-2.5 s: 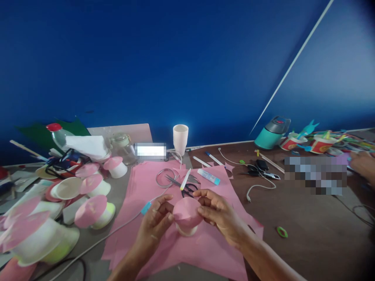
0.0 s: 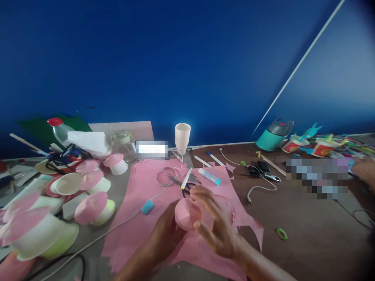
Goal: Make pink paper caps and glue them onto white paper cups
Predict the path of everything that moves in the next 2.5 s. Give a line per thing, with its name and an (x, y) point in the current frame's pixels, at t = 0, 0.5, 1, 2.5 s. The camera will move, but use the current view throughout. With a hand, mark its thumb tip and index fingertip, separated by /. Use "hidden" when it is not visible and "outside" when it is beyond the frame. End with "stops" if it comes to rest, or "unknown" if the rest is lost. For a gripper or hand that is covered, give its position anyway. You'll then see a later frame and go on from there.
pink paper cap: (187, 213) (184, 213) (188, 211) (176, 196)
white paper cup: (185, 226) hidden hidden (175, 214)
left hand: (194, 223)/(192, 207) (191, 221)/(191, 204) (192, 222)/(191, 204) (178, 212)/(173, 195)
right hand: (194, 220)/(190, 197) (183, 220)/(175, 207) (187, 221)/(187, 190) (176, 216)/(175, 194)

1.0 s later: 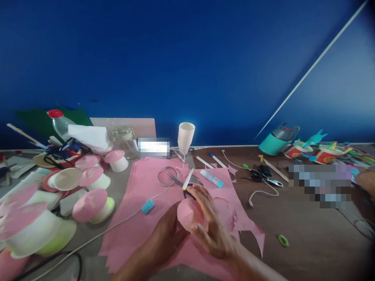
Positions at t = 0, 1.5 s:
pink paper cap: (190, 213) (178, 197)
left hand: (194, 224)/(193, 206) (180, 214)/(175, 196)
right hand: (190, 224)/(191, 191) (178, 218)/(177, 195)

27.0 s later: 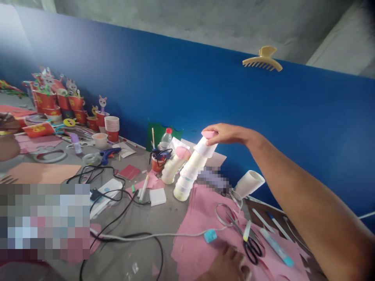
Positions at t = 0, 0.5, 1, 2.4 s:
white cup with pink cap: (206, 144) (207, 138) (208, 150) (193, 156)
right hand: (206, 143)/(200, 135) (207, 137)/(199, 129) (205, 147)/(197, 143) (218, 185)/(212, 178)

